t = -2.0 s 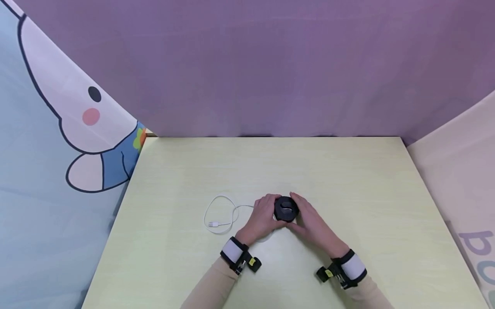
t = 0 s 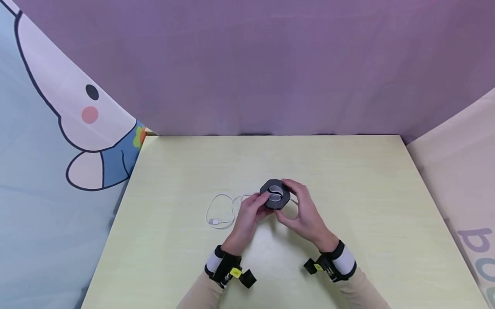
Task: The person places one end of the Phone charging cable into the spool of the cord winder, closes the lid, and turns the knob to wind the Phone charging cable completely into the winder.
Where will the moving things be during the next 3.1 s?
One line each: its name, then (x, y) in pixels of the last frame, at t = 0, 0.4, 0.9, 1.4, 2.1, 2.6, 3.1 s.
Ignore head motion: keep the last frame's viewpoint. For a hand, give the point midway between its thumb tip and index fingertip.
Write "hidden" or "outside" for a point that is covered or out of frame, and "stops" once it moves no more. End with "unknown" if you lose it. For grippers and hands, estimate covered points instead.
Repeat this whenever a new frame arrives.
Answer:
black hexagonal cord winder: (275, 194) (274, 196) (271, 195) (270, 195) (265, 193) stops
white phone charging cable: (234, 201) (235, 201) (234, 201) (233, 200) (234, 199) (235, 194) (237, 189)
left hand: (269, 194) (270, 195) (268, 196) (266, 195) (262, 194) (259, 193) (258, 192)
right hand: (279, 197) (278, 199) (283, 196) (284, 201) (293, 200) (301, 199) (308, 199)

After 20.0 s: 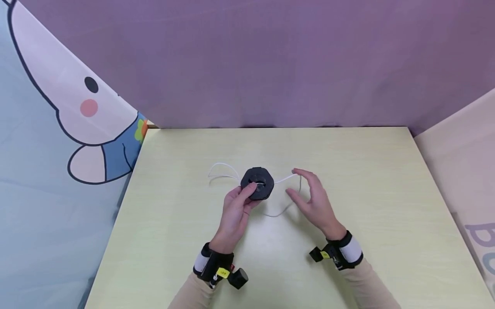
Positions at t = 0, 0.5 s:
white phone charging cable: (277, 182) (247, 186)
right hand: (291, 181) (271, 192)

